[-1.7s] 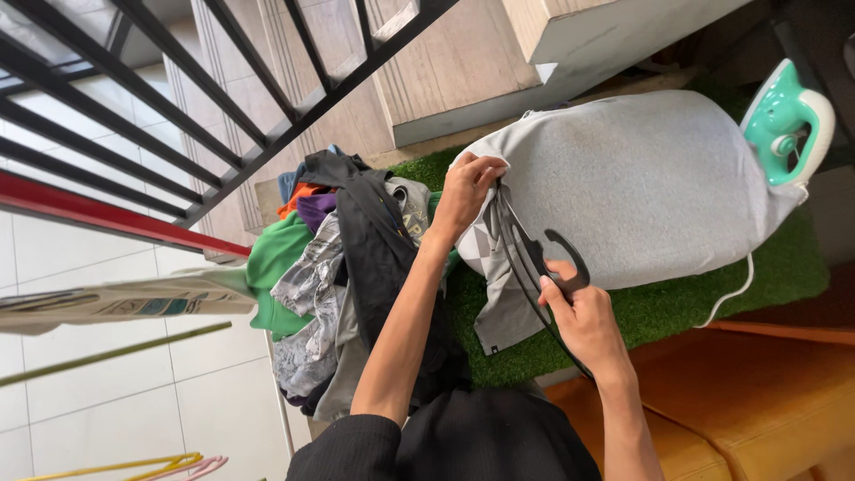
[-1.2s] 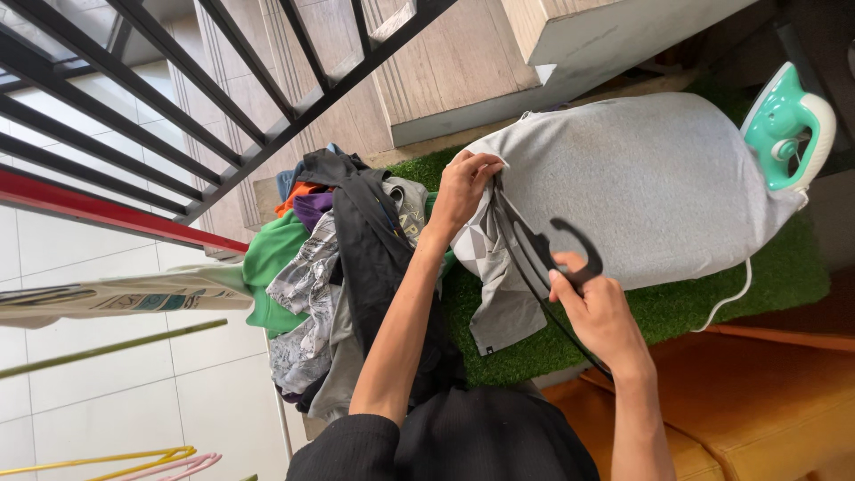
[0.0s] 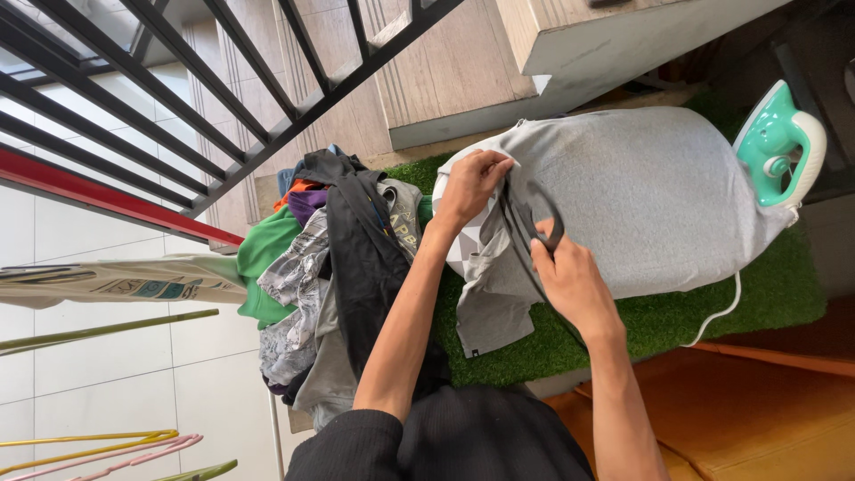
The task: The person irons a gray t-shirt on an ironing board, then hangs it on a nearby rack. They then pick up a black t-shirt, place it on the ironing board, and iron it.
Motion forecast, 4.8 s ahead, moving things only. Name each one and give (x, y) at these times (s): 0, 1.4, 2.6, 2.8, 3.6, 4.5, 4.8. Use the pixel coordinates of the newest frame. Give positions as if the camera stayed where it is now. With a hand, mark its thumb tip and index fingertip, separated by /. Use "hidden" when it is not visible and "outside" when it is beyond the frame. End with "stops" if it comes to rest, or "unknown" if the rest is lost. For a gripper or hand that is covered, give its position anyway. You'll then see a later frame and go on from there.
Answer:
gray DC Shoes t-shirt: (628, 207) (649, 210) (652, 215) (663, 226) (638, 229) (642, 247) (607, 263)
wide black plastic hanger: (528, 240) (545, 234) (542, 223) (552, 225) (557, 291) (567, 281) (552, 264)
left hand: (508, 164)/(507, 161) (543, 344)/(532, 338) (534, 315)/(559, 302) (540, 302)/(542, 290) (511, 248)/(516, 228) (490, 271)/(482, 249) (454, 259)/(444, 238)
right hand: (538, 242)/(539, 237) (565, 180)/(562, 179) (544, 202)/(547, 191) (560, 212)/(557, 205) (563, 310)/(550, 275) (608, 319)/(614, 299) (625, 306)/(627, 269)

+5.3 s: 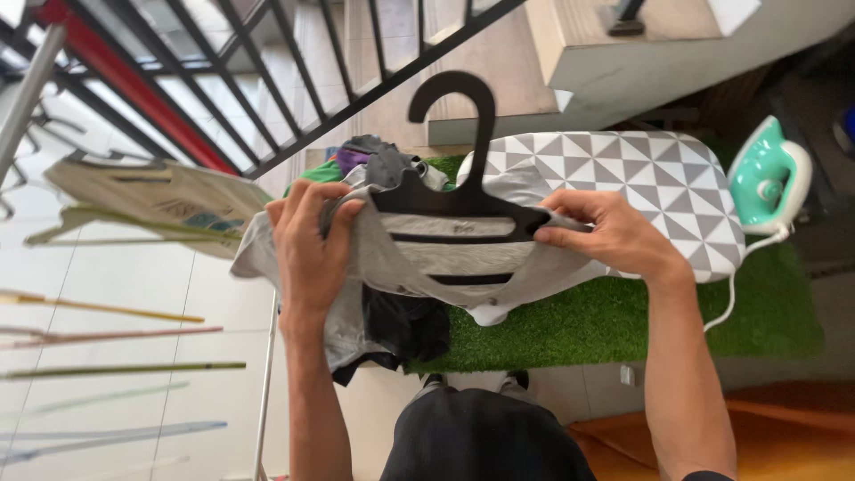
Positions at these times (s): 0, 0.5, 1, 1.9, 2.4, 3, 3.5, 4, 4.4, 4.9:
gray DC Shoes t-shirt: (448, 261) (537, 233) (571, 187) (492, 171) (325, 322) outside outside (287, 436) (291, 424) (292, 435)
wide black plastic hanger: (461, 207) (602, 103) (642, 13) outside (259, 59) outside (214, 377) (218, 420) (219, 381) (250, 388)
left hand: (360, 204)/(347, 192) (484, 118)/(457, 104) (449, 39)/(431, 61) (178, 261)/(180, 246) outside outside outside (233, 478)/outside (214, 480)/(198, 476) (245, 467)/(232, 460)
right hand: (537, 237)/(534, 227) (612, 131)/(651, 123) (665, 31)/(663, 15) outside (318, 39)/(307, 13) (171, 425)/(149, 397) (227, 341)/(212, 327) (234, 383)/(219, 366) (233, 337)/(219, 320) (267, 344)/(252, 335)

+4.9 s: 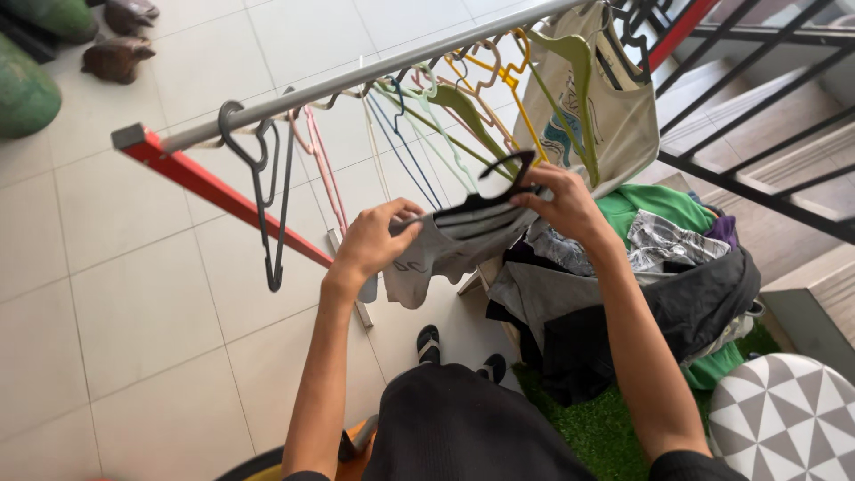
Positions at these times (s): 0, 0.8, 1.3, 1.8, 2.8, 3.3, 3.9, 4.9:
gray DC Shoes t-shirt: (448, 251) (534, 266) (532, 253) (562, 252) (595, 194) (600, 175) (580, 115) (552, 88)
wide black plastic hanger: (478, 203) (593, 255) (603, 244) (610, 253) (711, 207) (656, 146) (609, 70) (618, 52)
olive green hanger: (574, 83) (574, 83) (574, 83) (611, 81) (590, 19) (589, 33) (582, 29) outside
left hand: (421, 225)/(420, 211) (534, 204)/(531, 196) (508, 186)/(521, 164) (589, 147)/(589, 100) (528, 130)/(575, 83) (531, 132)/(576, 77) (551, 116)/(565, 50) (610, 49)/(618, 24)
right hand: (515, 203)/(518, 187) (608, 264)/(615, 248) (625, 248)/(629, 237) (626, 261)/(634, 248) (721, 223)/(729, 231) (668, 162)/(676, 170) (611, 83)/(618, 86) (607, 63)/(620, 54)

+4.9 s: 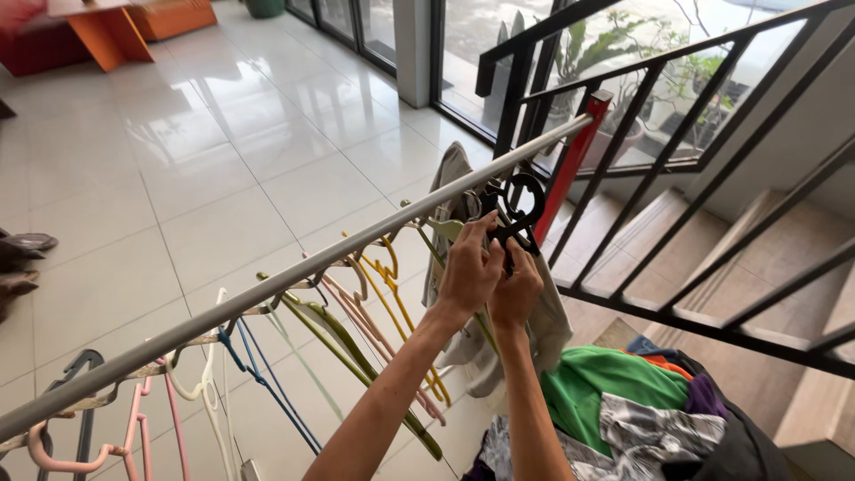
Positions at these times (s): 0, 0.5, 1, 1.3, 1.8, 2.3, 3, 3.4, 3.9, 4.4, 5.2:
gray DC Shoes t-shirt: (454, 287) (463, 277) (452, 273) (450, 270) (467, 273) (468, 294) (522, 331) (519, 351) (512, 354) (497, 342) (478, 328)
wide black plastic hanger: (508, 227) (518, 213) (520, 205) (518, 200) (512, 213) (509, 233) (515, 256) (492, 295) stops
black Barca t-shirt: (735, 448) (735, 448) (735, 448) (735, 448) (735, 448) (735, 448) (735, 448) (735, 448) (735, 448) (735, 448) outside
olive green hanger: (452, 235) (452, 235) (452, 235) (452, 235) (452, 235) (452, 235) (452, 235) (452, 235) (444, 334) (457, 334) (467, 331)
left hand: (495, 241)/(493, 214) (515, 223)/(496, 185) (523, 186)/(501, 161) (526, 181)/(504, 160) (520, 199)/(494, 179) (515, 207)/(476, 189) (525, 254)/(493, 230) (503, 327)/(501, 301) (490, 357)/(480, 351) (522, 400)/(518, 374) outside
right hand: (499, 248)/(509, 235) (500, 248)/(499, 243) (493, 238)/(494, 235) (503, 229)/(494, 223) (500, 250)/(504, 247) (514, 300)/(525, 279) (557, 376)/(569, 366) (553, 395)/(574, 382) (493, 410)/(499, 394) (540, 424)/(559, 424) outside

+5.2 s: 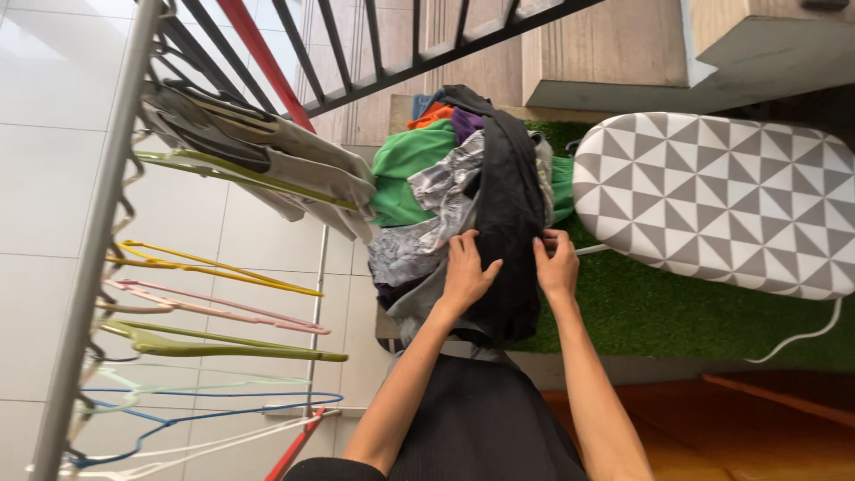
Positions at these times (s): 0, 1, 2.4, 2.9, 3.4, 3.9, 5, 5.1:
black Barca t-shirt: (508, 220) (498, 182) (486, 225) (568, 249) (637, 230) (731, 186) (747, 209) (750, 207)
left hand: (497, 262)/(476, 235) (490, 216)/(467, 210) (473, 182)/(463, 183) (540, 231)/(509, 218) (592, 162)/(589, 158) (806, 20)/(811, 2) (621, 154)/(614, 138) (659, 159)/(663, 145)
right hand: (538, 241)/(548, 237) (505, 263)/(514, 259) (536, 227)/(517, 211) (655, 223)/(661, 218) (731, 232)/(734, 222) (839, 240)/(821, 199) outside outside

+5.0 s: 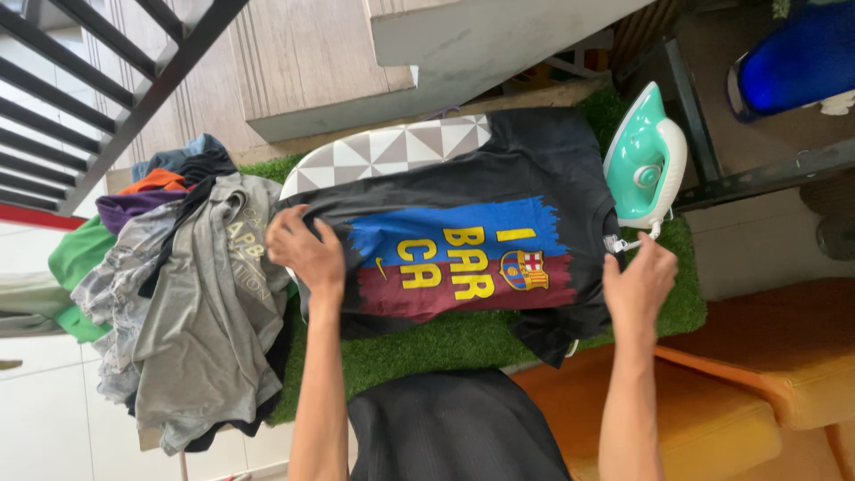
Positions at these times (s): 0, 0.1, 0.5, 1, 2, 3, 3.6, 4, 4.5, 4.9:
black Barca t-shirt: (461, 254) (465, 251) (471, 244) (462, 236) (468, 193) (441, 190) (421, 180) (424, 188) (421, 210) (423, 223)
left hand: (321, 222)/(303, 209) (361, 219)/(358, 205) (490, 220)/(487, 183) (483, 234)/(481, 205) (413, 86)/(410, 79) (270, 122)/(262, 118) (254, 74)/(229, 68) (286, 190)/(266, 193) (278, 251)/(278, 257) (306, 335)/(294, 332)
right hand: (610, 257)/(645, 234) (578, 237)/(596, 215) (514, 166)/(529, 137) (511, 179)/(529, 149) (557, 64)/(557, 66) (370, 135)/(372, 109) (344, 100)/(350, 95) (317, 187)/(324, 177) (311, 288)/(303, 282) (269, 282)/(269, 277)

